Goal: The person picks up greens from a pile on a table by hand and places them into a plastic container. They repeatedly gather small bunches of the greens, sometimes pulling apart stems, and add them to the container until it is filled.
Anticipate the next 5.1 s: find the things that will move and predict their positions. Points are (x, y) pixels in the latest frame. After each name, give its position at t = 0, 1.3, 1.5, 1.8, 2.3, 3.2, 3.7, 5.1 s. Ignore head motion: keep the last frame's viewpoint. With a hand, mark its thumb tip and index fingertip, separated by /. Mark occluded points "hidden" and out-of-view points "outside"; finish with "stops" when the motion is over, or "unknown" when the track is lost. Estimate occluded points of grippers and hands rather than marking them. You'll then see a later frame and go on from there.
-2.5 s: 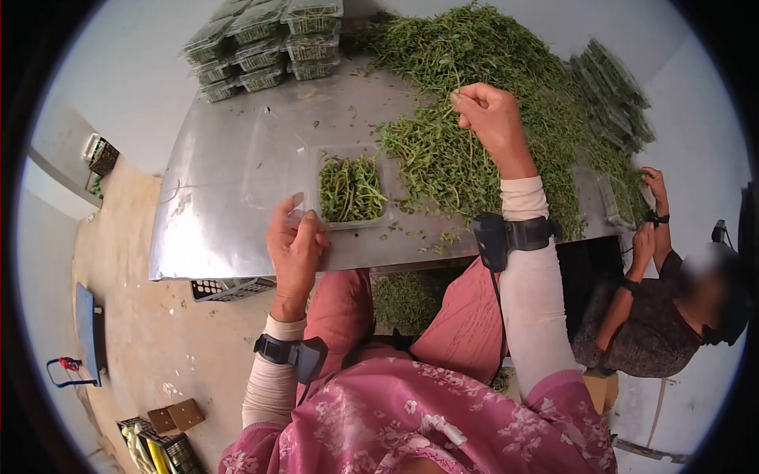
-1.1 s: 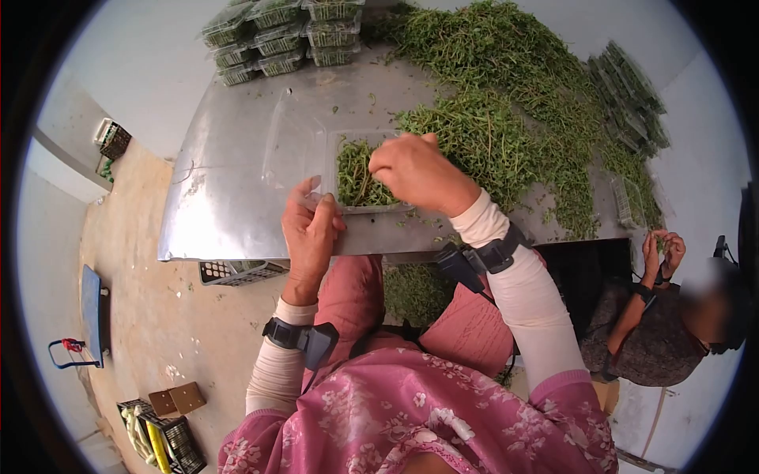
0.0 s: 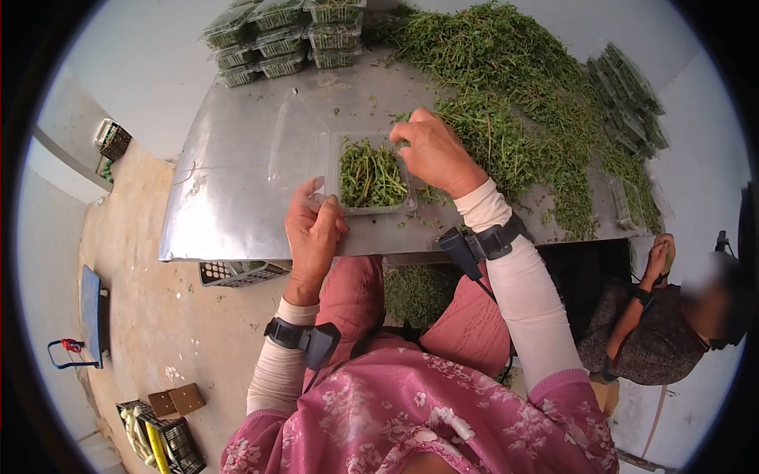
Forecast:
left hand: (332, 198)/(325, 182) (332, 199)/(324, 181) (332, 200)/(324, 182) (332, 200)/(324, 182) (334, 198)/(327, 181) (333, 200)/(327, 182) (332, 200)/(326, 181) (345, 193)/(343, 184)
right hand: (406, 148)/(397, 138) (395, 142)/(395, 137) (398, 148)/(392, 144) (400, 144)/(390, 138) (404, 160)/(398, 157) (378, 159)/(378, 155) (372, 173)/(374, 169) (371, 204)/(372, 200)

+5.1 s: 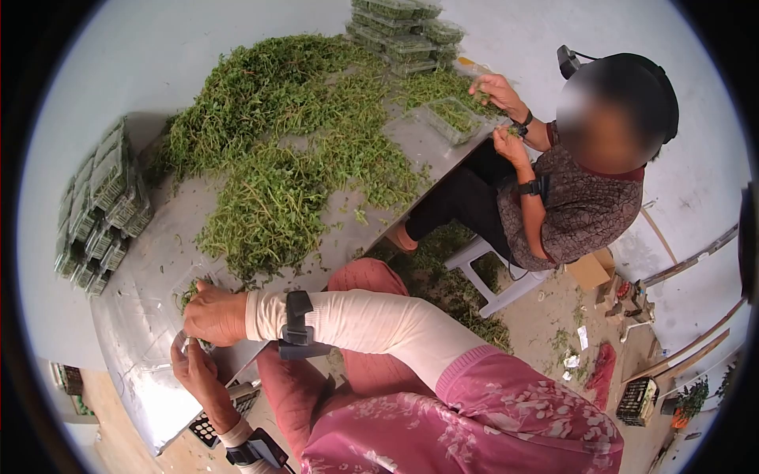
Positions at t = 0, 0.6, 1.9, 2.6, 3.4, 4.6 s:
long brownish-stemmed sprig: hidden hidden hidden hidden (231, 189) (176, 270)
right hand: (212, 331)/(211, 327) (202, 319)/(199, 318) (208, 327)/(208, 329) (258, 201)/(266, 192) (234, 198)/(242, 198) (176, 273)/(180, 271)

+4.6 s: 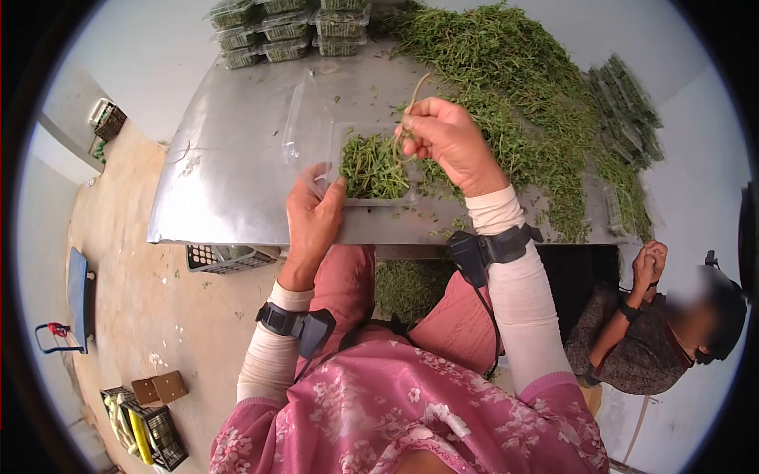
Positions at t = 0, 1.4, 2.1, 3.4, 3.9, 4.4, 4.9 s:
long brownish-stemmed sprig: (406, 116) (365, 153) (359, 156) hidden hidden (379, 147) (383, 141)
right hand: (406, 118)/(405, 120) (388, 145)/(378, 137) (373, 148)/(362, 147) (380, 160)/(376, 159) (371, 158)/(372, 157) (380, 130)/(381, 122) (372, 163)/(362, 161)

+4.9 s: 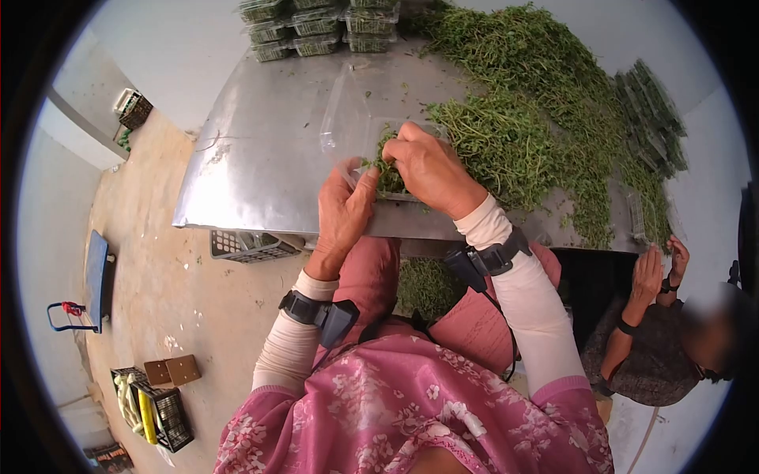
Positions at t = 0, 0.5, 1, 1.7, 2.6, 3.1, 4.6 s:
long brownish-stemmed sprig: (414, 138) (418, 133) (424, 148) (408, 162) hidden hidden hidden
right hand: (402, 158)/(393, 156) (436, 138)/(437, 136) (430, 148)/(442, 152) (412, 161)/(422, 161) (409, 165)/(399, 166) (408, 165)/(404, 160) (399, 175)/(397, 169)

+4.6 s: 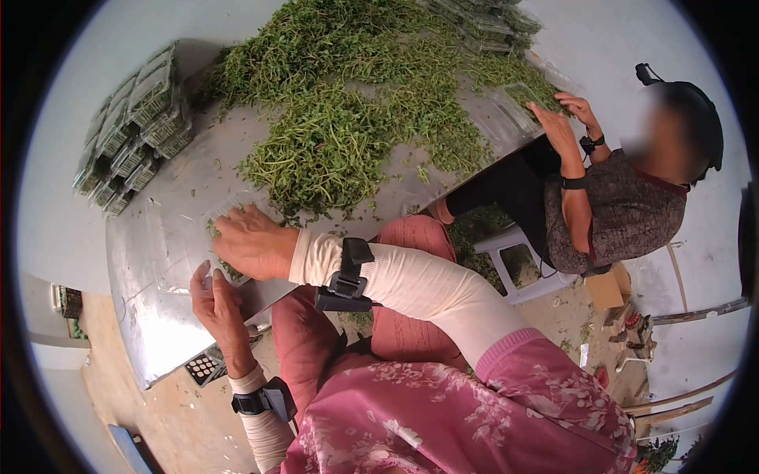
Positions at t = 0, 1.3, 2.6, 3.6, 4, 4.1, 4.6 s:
right hand: (236, 255)/(233, 250) (236, 256)/(235, 250) (236, 256)/(234, 250) (235, 238)/(229, 240) (297, 135)/(300, 134) (322, 123)/(328, 121) (334, 140)/(347, 138)

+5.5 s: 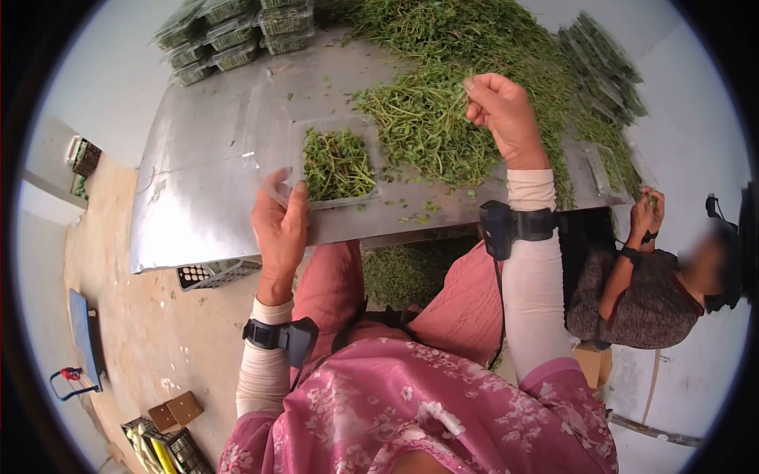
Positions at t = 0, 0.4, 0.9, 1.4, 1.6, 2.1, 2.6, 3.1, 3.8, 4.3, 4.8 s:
small bunch of leafy greens: (459, 102) (435, 97) (352, 121) (340, 145) (325, 157) hidden hidden hidden hidden hidden hidden
short green sprig: hidden hidden hidden hidden hidden hidden hidden (411, 109) (386, 95) (336, 146) hidden
right hand: (468, 81)/(464, 88) (447, 73)/(443, 79) (359, 90)/(355, 94) (349, 127)/(348, 113) (334, 154)/(328, 147) (326, 166)/(320, 164) (399, 105)/(401, 97) (420, 113)/(423, 114) (380, 98)/(382, 102) (346, 147)/(345, 136) (323, 172)/(320, 170)

